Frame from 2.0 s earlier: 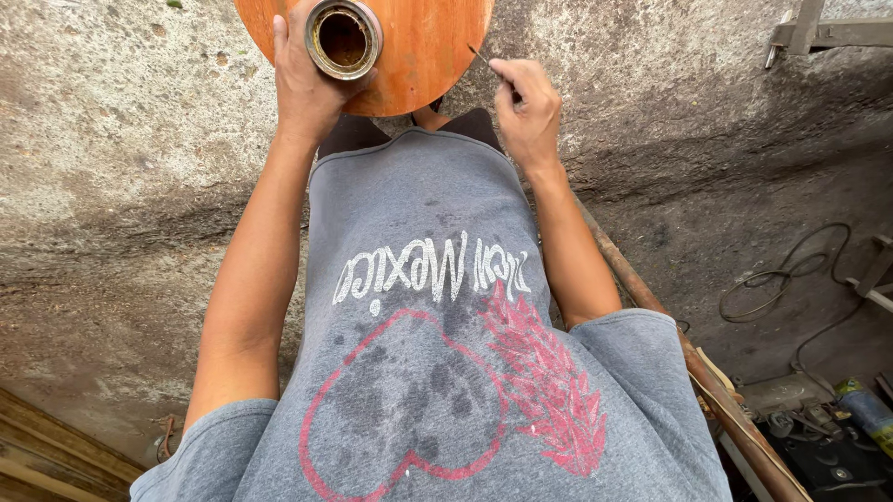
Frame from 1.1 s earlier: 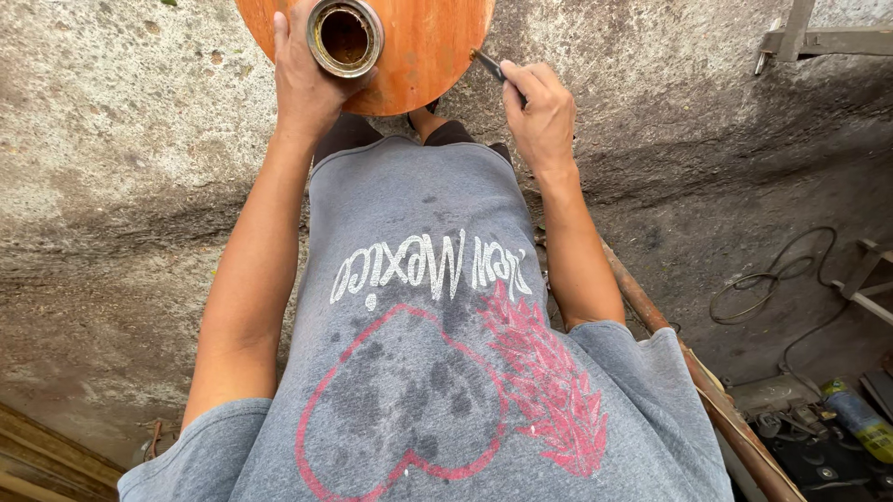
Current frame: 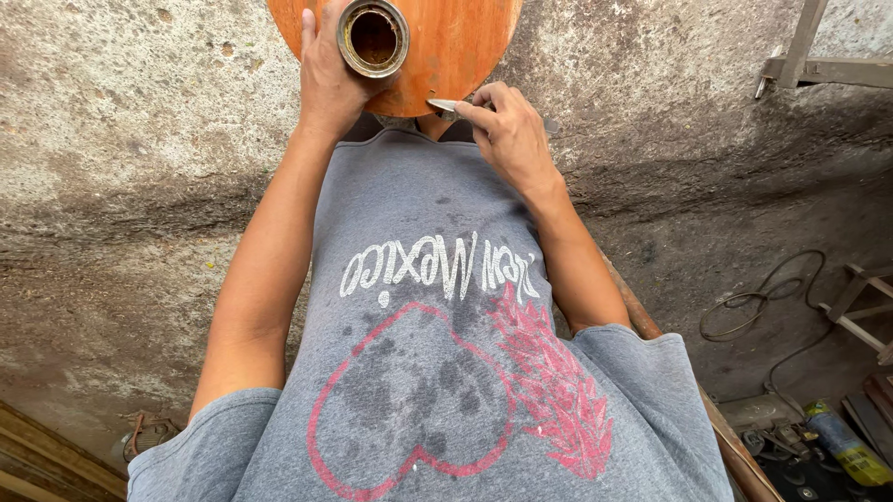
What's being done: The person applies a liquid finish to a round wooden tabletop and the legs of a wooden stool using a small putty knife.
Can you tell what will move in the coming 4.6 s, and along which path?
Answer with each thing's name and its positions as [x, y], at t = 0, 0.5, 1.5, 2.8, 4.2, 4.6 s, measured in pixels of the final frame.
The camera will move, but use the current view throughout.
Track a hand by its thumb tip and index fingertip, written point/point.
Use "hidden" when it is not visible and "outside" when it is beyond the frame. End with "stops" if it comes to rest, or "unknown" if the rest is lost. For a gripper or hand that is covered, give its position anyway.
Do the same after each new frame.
small open tin can of brown finish: [374, 39] [375, 36] [379, 49] [404, 75] [249, 17] [270, 140]
small black-handled putty knife: [458, 107] [458, 97] [474, 107] [522, 181] [578, 19] [516, 0]
left hand: [399, 61]/[362, 2] [407, 62]/outside [387, 80]/[370, 9] [406, 123]/[429, 40] [311, 66]/outside [320, 162]/[254, 107]
right hand: [474, 119]/[459, 101] [476, 113]/[457, 98] [484, 128]/[483, 99] [515, 201]/[527, 184] [548, 47]/[547, 36] [494, 3]/outside

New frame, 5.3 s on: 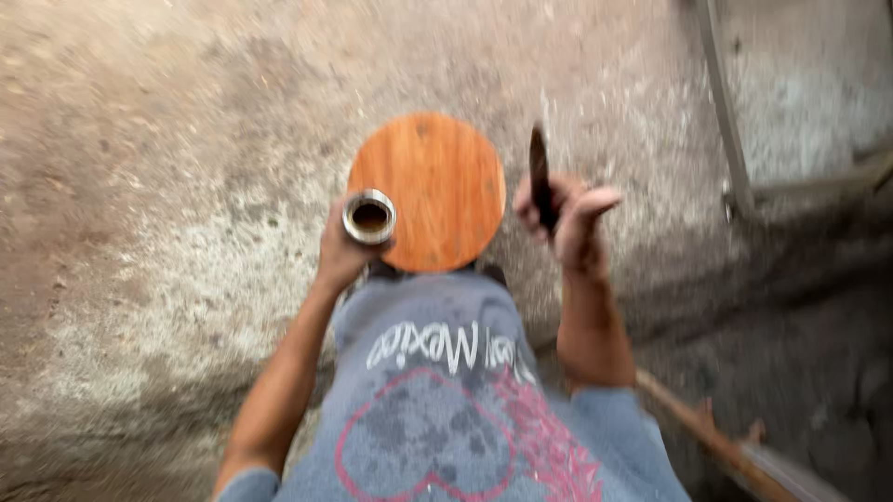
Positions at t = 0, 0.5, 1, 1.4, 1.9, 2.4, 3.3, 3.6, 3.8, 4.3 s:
small open tin can of brown finish: [370, 218] [369, 243] [372, 274] [347, 353] [331, 317] [309, 266] [233, 334] [276, 290] [311, 241] [333, 167]
small black-handled putty knife: [540, 179] [555, 181] [555, 181] [504, 160] [496, 152] [493, 160] [415, 185] [422, 224] [455, 255] [450, 275]
round-topped wooden stool with curved legs: [427, 191] [427, 191] [469, 213] [431, 204] [421, 204] [422, 198] [439, 174] [433, 193] [417, 203] [409, 201]
left hand: [394, 235]/[365, 192] [396, 264]/[367, 224] [405, 287]/[367, 260] [382, 356]/[333, 336] [362, 326]/[319, 303] [339, 281]/[300, 257] [271, 338]/[223, 318] [307, 295]/[270, 273] [340, 253]/[307, 225] [357, 164]/[325, 164]
right hand: [617, 201]/[525, 212] [532, 198]/[535, 200] [538, 187]/[539, 190] [490, 169]/[492, 176] [478, 171]/[490, 176] [474, 194]/[490, 191] [401, 195]/[420, 195] [406, 228]/[422, 223] [442, 257]/[453, 258] [450, 285]/[450, 282]

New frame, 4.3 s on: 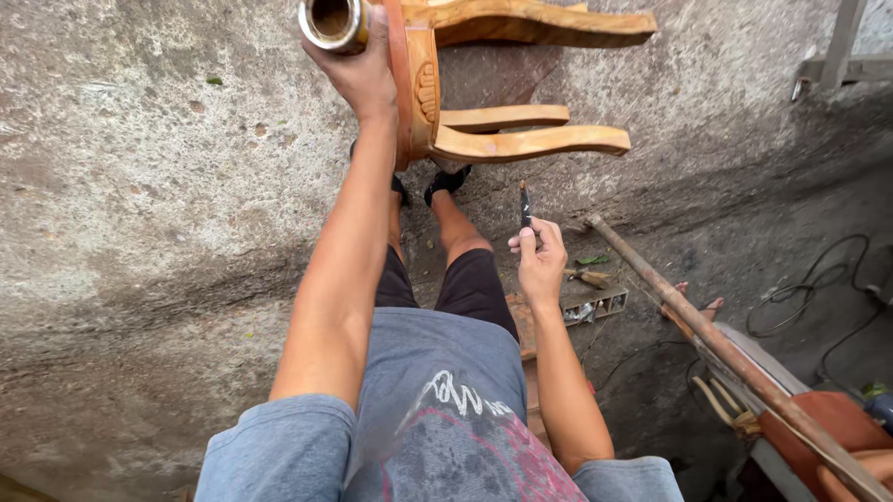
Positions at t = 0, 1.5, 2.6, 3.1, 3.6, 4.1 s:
small open tin can of brown finish: [333, 21] [336, 50] [335, 56] stops
small black-handled putty knife: [525, 212] [402, 52] [413, 45] [398, 52] [394, 52] [411, 70]
round-topped wooden stool with curved legs: [460, 81] [439, 55] [443, 52] [439, 56] [441, 56] [443, 64]
left hand: [381, 19]/[312, 8] [380, 45]/[314, 45] [377, 50]/[314, 50] stops
right hand: [526, 228]/[523, 220] [425, 78]/[405, 51] [432, 73]/[412, 45] [426, 73]/[405, 51] [421, 71]/[399, 51] [437, 77]/[416, 63]

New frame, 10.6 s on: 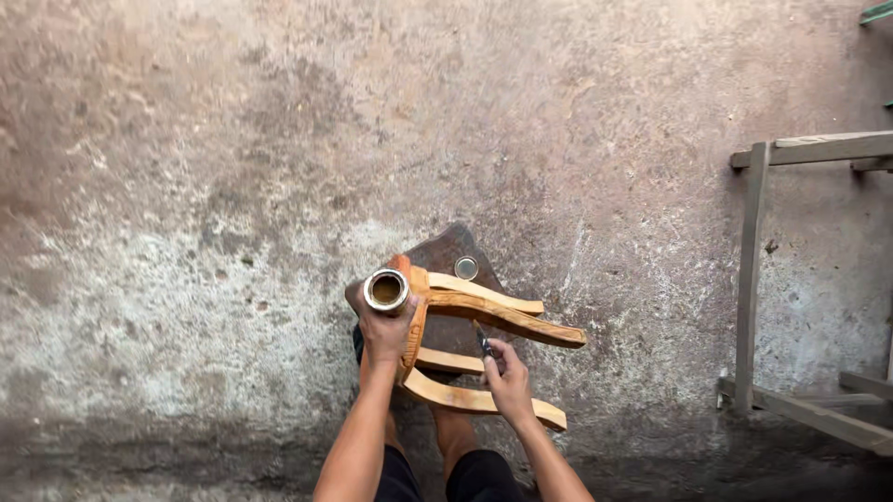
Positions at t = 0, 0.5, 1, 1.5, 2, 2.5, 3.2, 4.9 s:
small open tin can of brown finish: [386, 290] [404, 209] [413, 203] [352, 246] [428, 233] [464, 266] [461, 272] [465, 201]
small black-handled putty knife: [484, 343] [502, 301] [545, 303] [569, 293] [602, 325] [591, 350] [521, 304] [565, 406]
round-topped wooden stool with curved legs: [446, 332] [570, 436] [593, 381] [695, 384] [695, 384] [695, 384] [695, 384] [627, 279]
left hand: [417, 299]/[372, 280] [435, 222]/[385, 196] [445, 208]/[404, 189] [382, 246]/[332, 225] [446, 256]/[425, 222] [463, 290]/[464, 240] [460, 297]/[464, 246] [479, 230]/[466, 181]
right hand: [487, 361]/[488, 345] [504, 317]/[504, 302] [543, 313]/[548, 294] [566, 308]/[575, 284] [603, 343]/[614, 321] [596, 374]/[607, 346] [537, 330]/[542, 312] [561, 420]/[568, 416]

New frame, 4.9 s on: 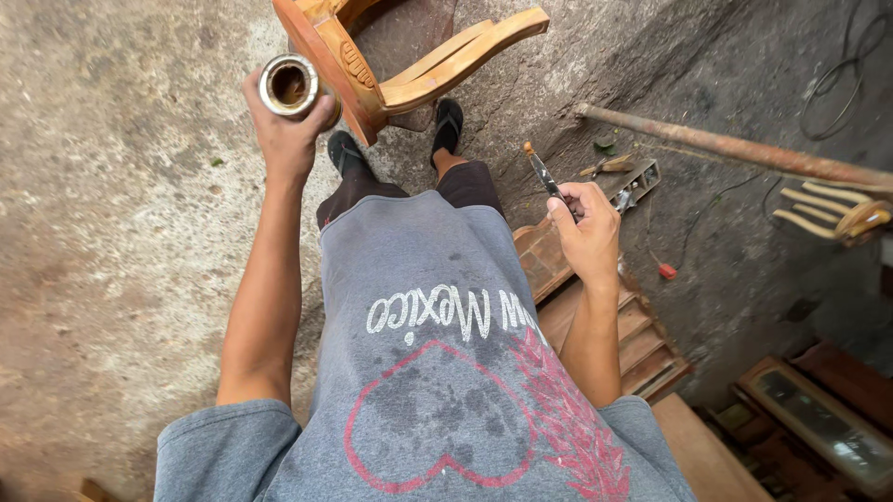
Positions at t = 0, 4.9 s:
right hand: [552, 198]/[559, 188] [493, 121]/[482, 103]

